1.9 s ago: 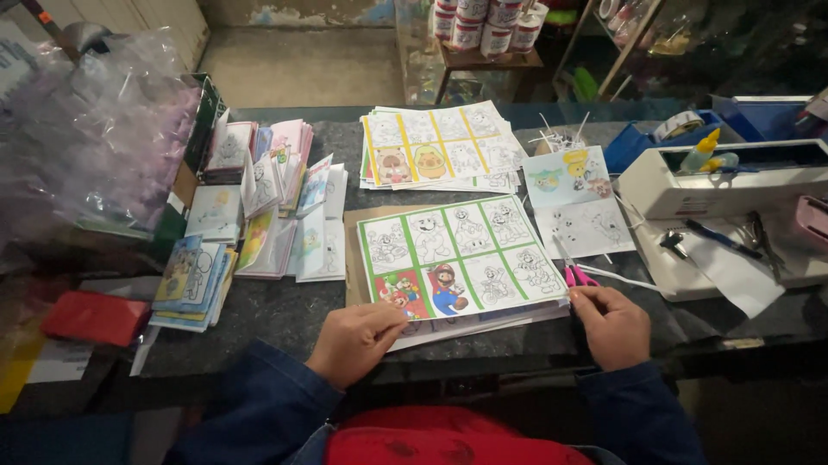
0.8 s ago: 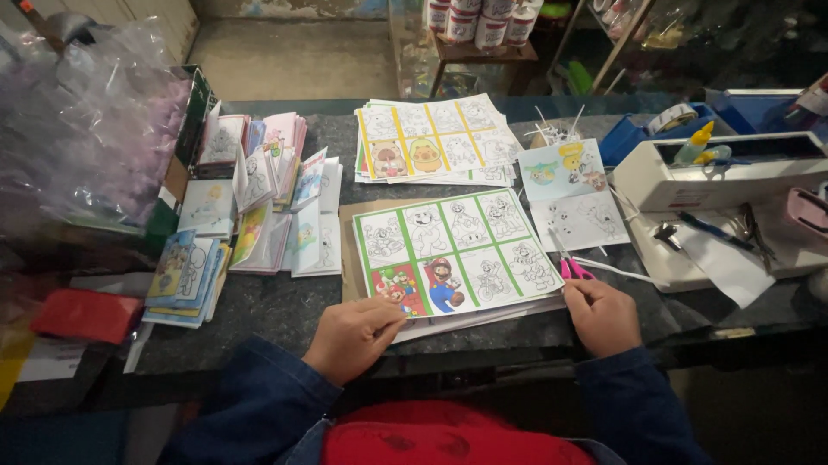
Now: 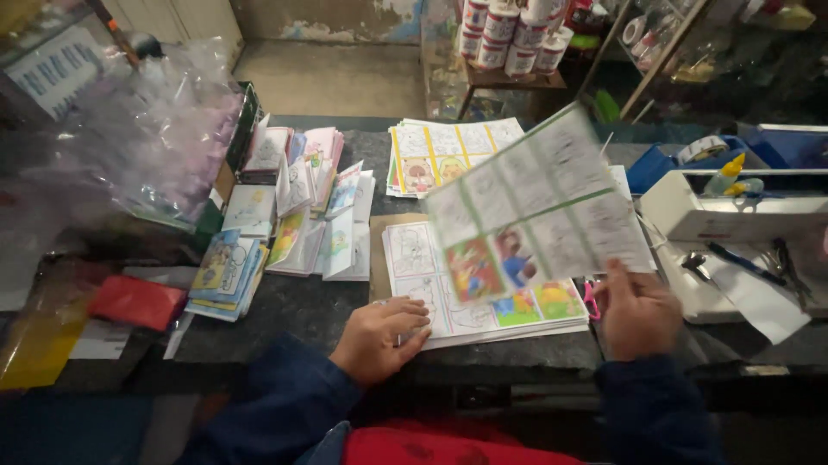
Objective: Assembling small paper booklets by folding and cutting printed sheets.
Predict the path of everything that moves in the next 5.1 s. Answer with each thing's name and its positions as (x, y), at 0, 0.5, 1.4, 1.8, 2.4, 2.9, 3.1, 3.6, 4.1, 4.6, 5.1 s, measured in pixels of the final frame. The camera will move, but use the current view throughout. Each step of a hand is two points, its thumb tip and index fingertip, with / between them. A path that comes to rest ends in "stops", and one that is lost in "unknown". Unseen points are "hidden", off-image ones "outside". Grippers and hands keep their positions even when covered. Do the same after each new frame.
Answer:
green-bordered Mario coloring sheet: (533, 213) (470, 273) (481, 302) (479, 307) (504, 293) (484, 269) (492, 272) (500, 255) (515, 253) (505, 255) (502, 251)
left hand: (425, 332)/(423, 324) (392, 293)/(393, 258) (435, 331)/(445, 332) (426, 304)/(442, 298) (422, 340)/(418, 276) (416, 287)/(397, 222) (415, 273)/(421, 264) (422, 259)/(427, 258) (433, 249)/(442, 243) (426, 246)/(437, 245) (420, 240)/(431, 240)
right hand: (608, 264)/(598, 288) (568, 337)/(544, 320) (561, 333)/(554, 324) (554, 328)/(553, 297) (560, 334)/(555, 339) (530, 323)/(506, 317) (550, 330)/(528, 336) (609, 297)/(607, 305) (612, 297)/(603, 297) (597, 307)/(594, 306) (601, 307)/(593, 309)

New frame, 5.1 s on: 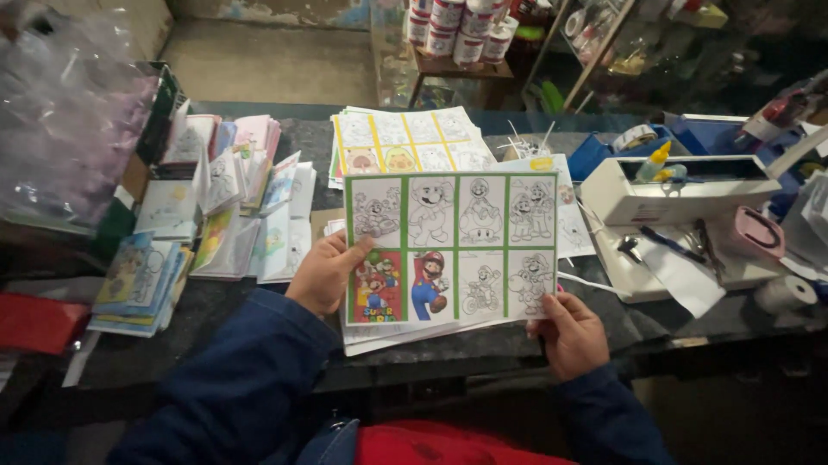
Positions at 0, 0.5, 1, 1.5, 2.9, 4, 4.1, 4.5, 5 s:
green-bordered Mario coloring sheet: (454, 248) (447, 234) (435, 213) (436, 217) stops
pink-handled scissors: (548, 278) (548, 278) (552, 275) (567, 296) stops
left hand: (369, 240)/(381, 239) (364, 230)/(375, 233) (352, 221)/(361, 219) stops
right hand: (550, 300)/(543, 302) (575, 293)/(565, 288) (542, 289)/(549, 279) (568, 316)/(570, 309) (556, 331)/(543, 305) stops

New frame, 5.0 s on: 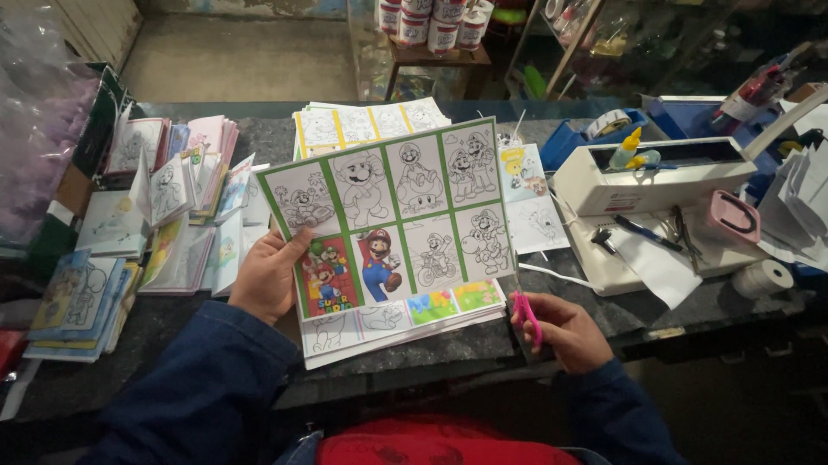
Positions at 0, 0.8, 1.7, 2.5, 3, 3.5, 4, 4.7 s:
green-bordered Mario coloring sheet: (397, 221) (397, 219) (401, 226) (399, 225) (399, 225) (405, 236) (404, 234) (406, 241)
right hand: (527, 326)/(514, 300) (528, 321)/(518, 300) (526, 320)/(516, 301) (523, 315)/(515, 295) (523, 316)/(514, 298) (523, 317)/(513, 294) (522, 313)/(513, 292) (519, 310)/(511, 289)

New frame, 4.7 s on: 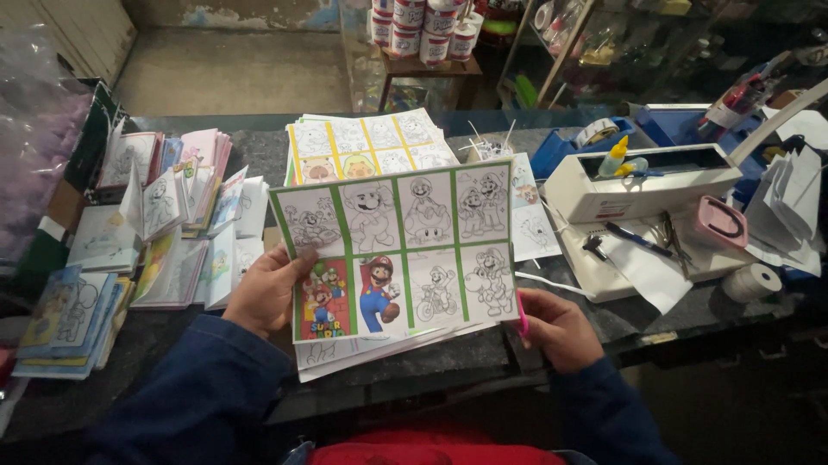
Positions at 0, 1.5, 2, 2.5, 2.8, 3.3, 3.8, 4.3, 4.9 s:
green-bordered Mario coloring sheet: (402, 251) (406, 258) (406, 256) (408, 260) (407, 258) (407, 258) (408, 263) (408, 265) (411, 271)
left hand: (309, 252)/(319, 249) (317, 256)/(328, 250) (315, 255)/(327, 251) (317, 256)/(332, 255) (315, 255)/(330, 251) (318, 255)/(332, 253) stops
right hand: (515, 317)/(506, 296) (514, 304)/(505, 281) (513, 302)/(506, 280) (516, 295)/(508, 272) (515, 292)/(507, 269) (513, 288)/(506, 268) (515, 284)/(508, 263) (515, 282)/(508, 267) (518, 274)/(510, 253)

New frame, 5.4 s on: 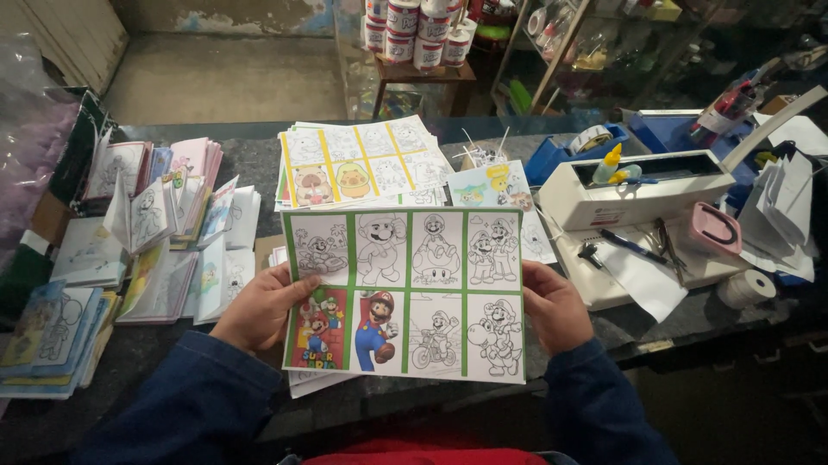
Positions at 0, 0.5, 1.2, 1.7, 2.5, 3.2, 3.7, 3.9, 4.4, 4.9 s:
green-bordered Mario coloring sheet: (406, 289) (409, 290) (408, 289) (411, 292) (406, 298) (379, 245) (376, 258) (366, 260) (338, 231) (339, 233)
pink-handled scissors: hidden hidden (560, 269) (526, 237) (419, 218) (479, 207) (471, 238) (467, 245) (485, 315) (477, 319)
left hand: (315, 279)/(330, 273) (316, 278)/(332, 279) (315, 276)/(330, 275) (318, 278)/(332, 275) (314, 280)/(329, 278) (317, 280)/(332, 258) (316, 279)/(328, 266) (315, 281)/(326, 267) (288, 260)/(292, 244) (290, 261)/(295, 242)
right hand: (514, 284)/(507, 266) (512, 282)/(507, 265) (555, 289)/(553, 259) (535, 263)/(538, 215) (438, 233)/(422, 195) (473, 231)/(483, 198) (463, 263)/(473, 231) (462, 272)/(470, 237) (498, 337)/(481, 310) (489, 344)/(472, 321)

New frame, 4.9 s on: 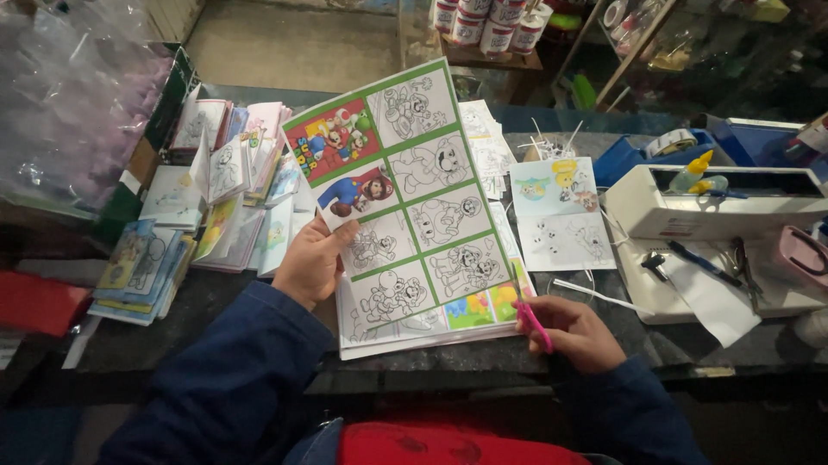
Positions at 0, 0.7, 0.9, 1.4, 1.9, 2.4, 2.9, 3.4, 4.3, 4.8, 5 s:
green-bordered Mario coloring sheet: (401, 204) (403, 209) (402, 210) (404, 207) (404, 207) (405, 208) (404, 207) (405, 207) (414, 216) stops
left hand: (353, 225)/(359, 208) (356, 229)/(362, 212) (356, 230)/(362, 214) (357, 228)/(364, 210) (358, 229)/(364, 210) (357, 230)/(366, 215) (357, 229)/(365, 214) (357, 229)/(366, 215) (364, 233)/(375, 222) stops

